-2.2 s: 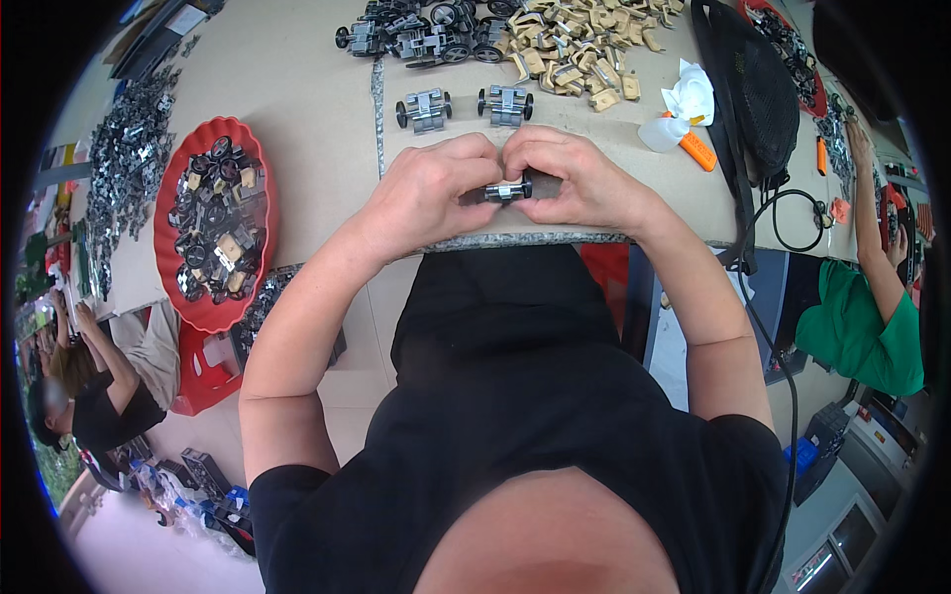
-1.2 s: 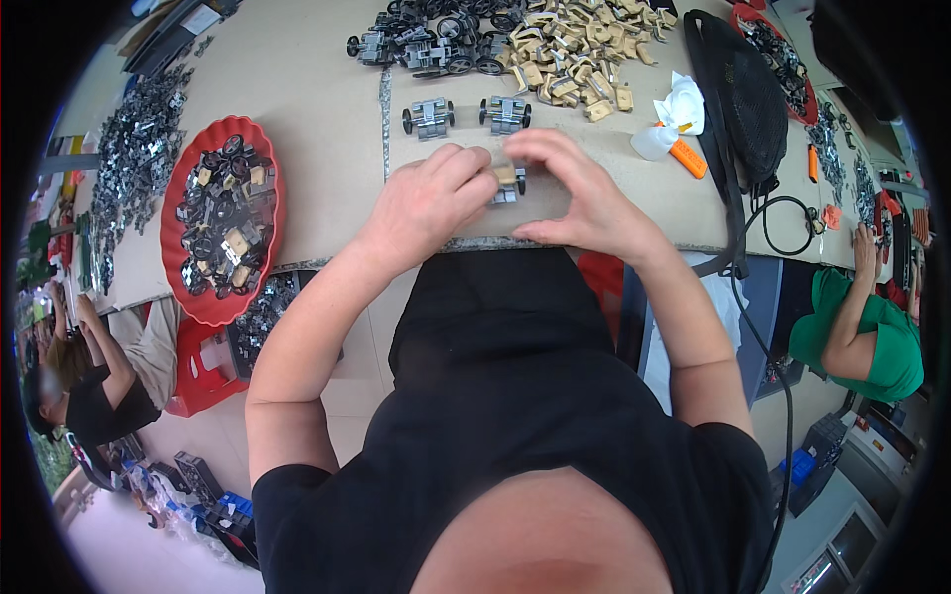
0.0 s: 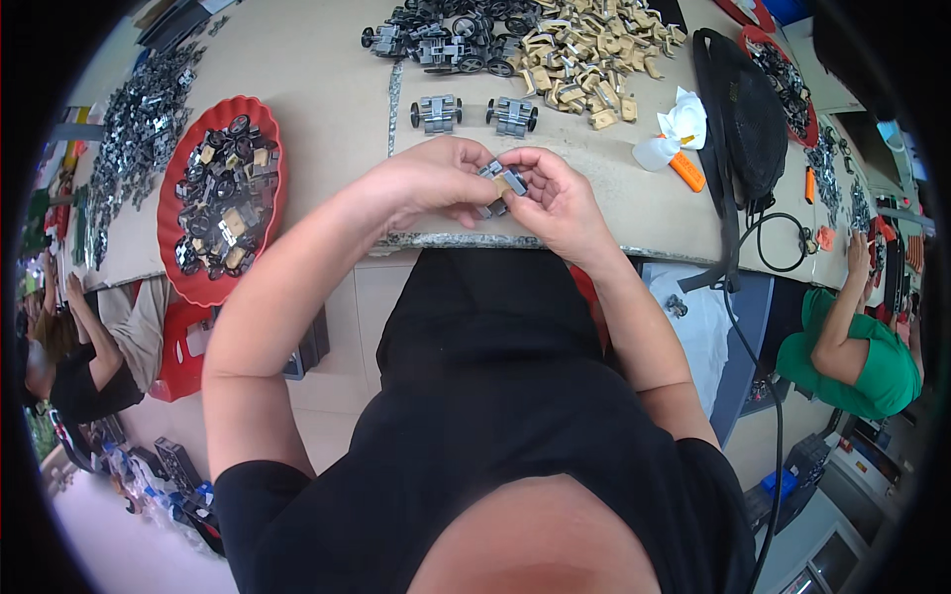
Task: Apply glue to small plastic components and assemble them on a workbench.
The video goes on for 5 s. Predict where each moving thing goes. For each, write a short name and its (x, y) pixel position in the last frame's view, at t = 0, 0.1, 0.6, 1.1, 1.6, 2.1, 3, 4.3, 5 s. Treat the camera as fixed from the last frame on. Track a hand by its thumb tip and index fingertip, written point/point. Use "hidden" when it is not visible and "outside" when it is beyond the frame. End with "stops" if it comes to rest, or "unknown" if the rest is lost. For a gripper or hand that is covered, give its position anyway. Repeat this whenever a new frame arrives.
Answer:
gray wheeled toy chassis with tan seat: (501, 184) (501, 186) (505, 189) (502, 179) (498, 189) (497, 187) (504, 202) (665, 311) (654, 320)
left hand: (497, 192)/(501, 182) (497, 197)/(503, 185) (492, 203)/(504, 187) (496, 178)/(500, 164) (490, 186)/(501, 171) (491, 180)/(503, 170) (478, 218)/(487, 175) (397, 220)/(385, 175) (486, 151)/(496, 122)
right hand: (507, 196)/(502, 160) (506, 197)/(500, 161) (505, 201)/(502, 164) (508, 184)/(505, 149) (505, 194)/(501, 158) (502, 195)/(499, 152) (511, 229)/(515, 197) (671, 316)/(671, 308) (670, 302)/(679, 302)

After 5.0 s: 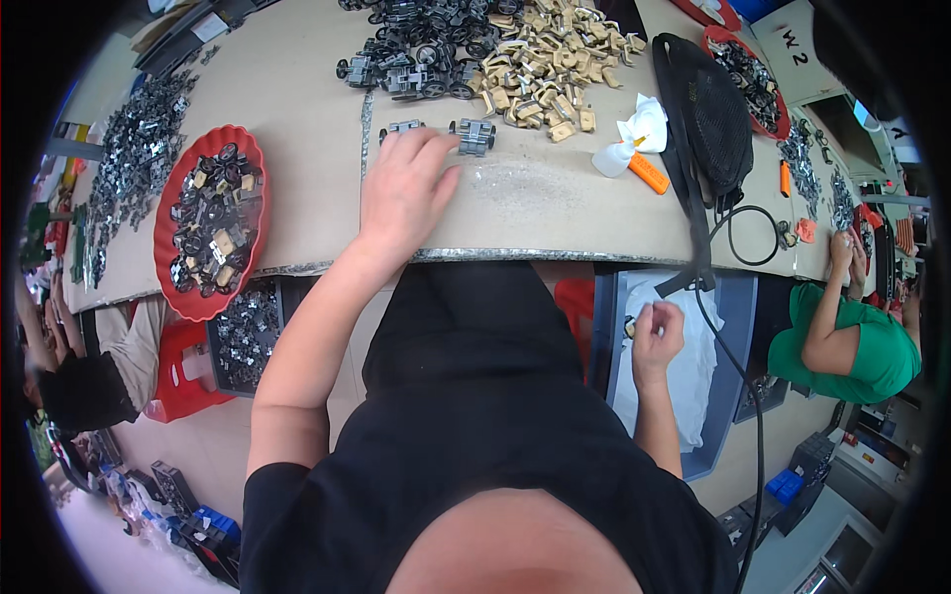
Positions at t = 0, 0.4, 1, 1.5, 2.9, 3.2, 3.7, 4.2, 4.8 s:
white glue bottle with yellow nozzle: (612, 159) (612, 159) (622, 157) (618, 156) (562, 180) (558, 187) (554, 188) (552, 190) (548, 195)
tan plastic toy seat: hidden hidden hidden (522, 124) (480, 196) stops
left hand: (449, 171)/(457, 142) (515, 133)/(522, 106) (515, 128)/(524, 105) (514, 138)/(523, 116) (475, 198)/(482, 179) (475, 201)/(482, 179) unknown
right hand: (645, 307)/(654, 306) (615, 170)/(653, 149) (614, 165)/(629, 146) (628, 159)/(624, 138) (566, 175)/(566, 159) (558, 187)/(563, 166) (550, 190)/(558, 173) (544, 193)/(554, 176) (538, 201)/(553, 181)

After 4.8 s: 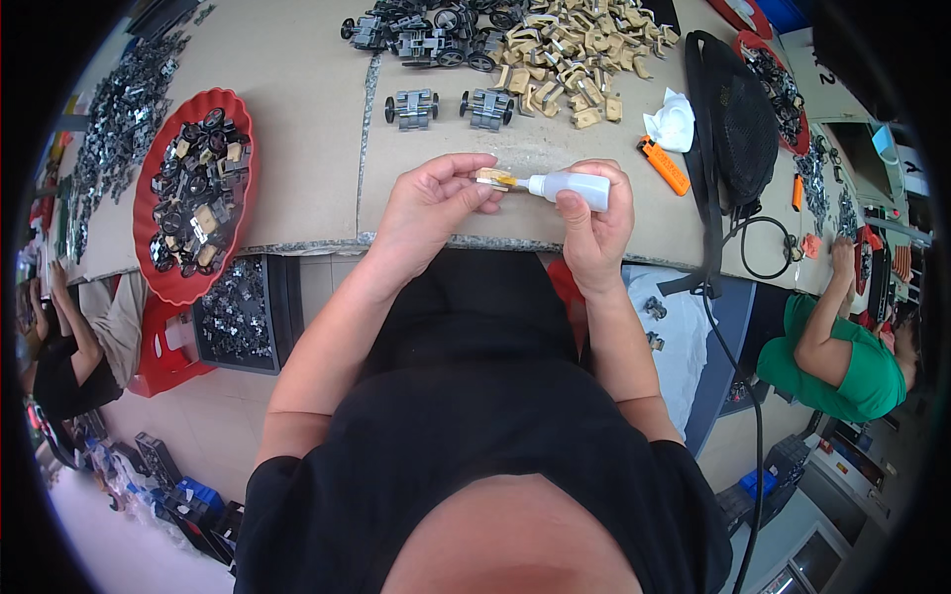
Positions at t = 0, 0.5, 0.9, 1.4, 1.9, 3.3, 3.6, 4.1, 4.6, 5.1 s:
white glue bottle with yellow nozzle: (572, 189) (575, 189) (576, 190) (619, 165) (629, 164) stops
tan plastic toy seat: (492, 178) (492, 180) (488, 177) (492, 176) (505, 177) (526, 176) (486, 172) (493, 173) (491, 175) (483, 175)
gray toy chassis with black wheels: (412, 108) (412, 108) (412, 108) (412, 108) (412, 108) (403, 138) (458, 176) (478, 174) (474, 178) (468, 179)
left hand: (487, 185)/(496, 161) (489, 186)/(498, 164) (484, 185)/(493, 162) (484, 181)/(490, 158) (494, 181)/(501, 162) (407, 156)/(402, 100) (452, 210)/(460, 144) (469, 198)/(471, 147) (460, 199)/(470, 150) (455, 193)/(460, 156)
right hand: (558, 192)/(575, 171) (555, 192)/(578, 172) (558, 191)/(580, 171) (619, 169)/(629, 154) (616, 167)/(646, 151) (528, 195)/(520, 156) (497, 190)/(491, 151) (506, 198)/(497, 157) (507, 193)/(494, 160) (499, 199)/(490, 182)

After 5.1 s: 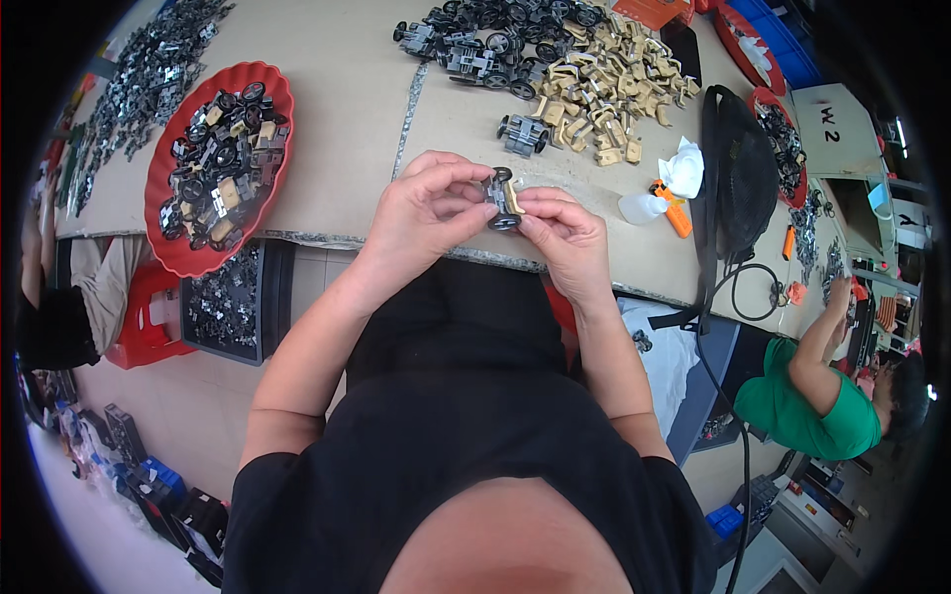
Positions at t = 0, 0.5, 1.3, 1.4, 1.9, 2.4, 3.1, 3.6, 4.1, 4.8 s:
tan plastic toy seat: (511, 198) (507, 202) (509, 205) (508, 206) (503, 205) (498, 206) (499, 213) (502, 218) (502, 189) (504, 196)
gray toy chassis with black wheels: (498, 199) (496, 203) (497, 205) (496, 206) (495, 206) (493, 207) (494, 221) (497, 226) (499, 201) (503, 197)
left hand: (485, 210)/(495, 176) (485, 213)/(496, 180) (483, 212)/(501, 179) (483, 212)/(500, 180) (484, 214)/(496, 183) (486, 222)/(488, 196) (479, 228)/(486, 205) (480, 231)/(491, 211) (472, 215)/(485, 195) (492, 210)/(499, 174)
right hand: (522, 221)/(516, 204) (522, 222)/(519, 187) (520, 221)/(521, 177) (518, 225)/(520, 179) (513, 223)/(508, 197) (493, 243)/(499, 205) (504, 239)/(509, 211) (506, 241)/(512, 216) (515, 213)/(520, 170) (511, 206)/(509, 170)

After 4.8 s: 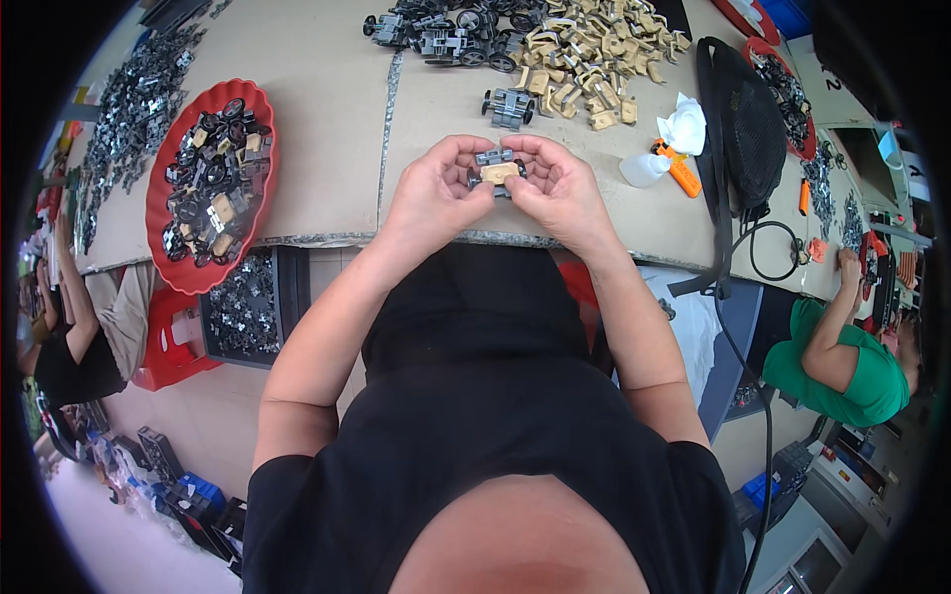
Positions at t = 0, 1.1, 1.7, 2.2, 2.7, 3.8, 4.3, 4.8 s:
tan plastic toy seat: (499, 172) (486, 156) (499, 170) (496, 178) (487, 169) (495, 182) (342, 124) hidden
gray toy chassis with black wheels: (498, 174) (484, 151) (494, 167) (493, 172) (490, 175) (492, 191) (346, 134) hidden
left hand: (488, 188)/(491, 150) (489, 169)/(474, 139) (493, 173)/(485, 151) (492, 183)/(484, 161) (477, 163)/(484, 154) (474, 200)/(477, 172) (339, 157)/(318, 137) (480, 91)/(482, 70)
right hand: (507, 181)/(500, 145) (501, 171)/(503, 139) (501, 182)/(497, 150) (497, 188)/(493, 158) (503, 188)/(497, 136) (495, 210)/(497, 181) (494, 197)/(501, 140) (515, 200)/(525, 170)

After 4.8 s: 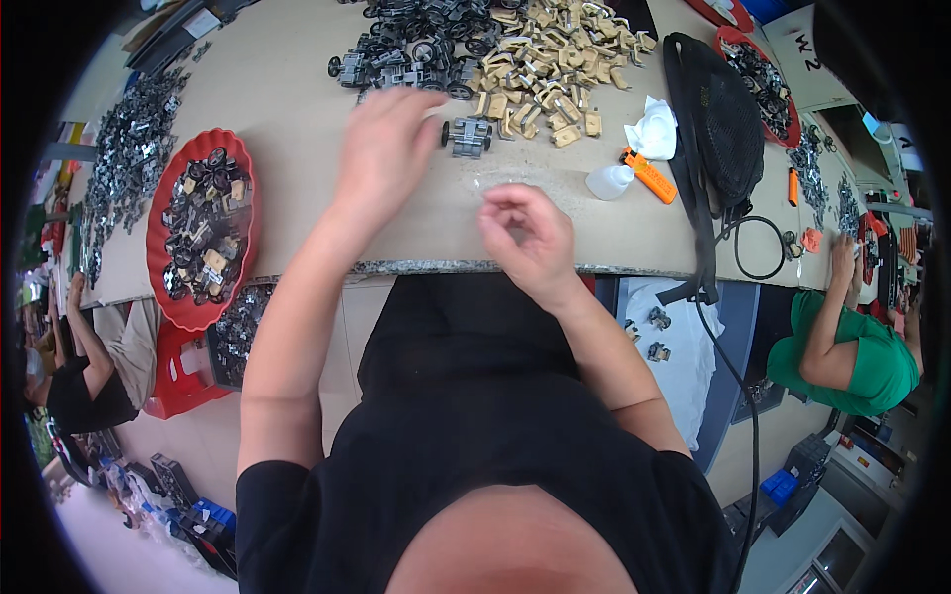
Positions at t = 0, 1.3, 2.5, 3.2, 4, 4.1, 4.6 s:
white glue bottle with yellow nozzle: (609, 181) (570, 168) (529, 188) (526, 189) (526, 191) (536, 186) (606, 177)
left hand: (438, 124)/(439, 102) (437, 191)/(440, 166) unknown
right hand: (479, 228)/(486, 197) (575, 170)/(571, 149) (523, 191)/(533, 170) (521, 190)/(532, 171) (520, 191)/(533, 175) (535, 184)/(545, 168) (595, 180)/(624, 160)

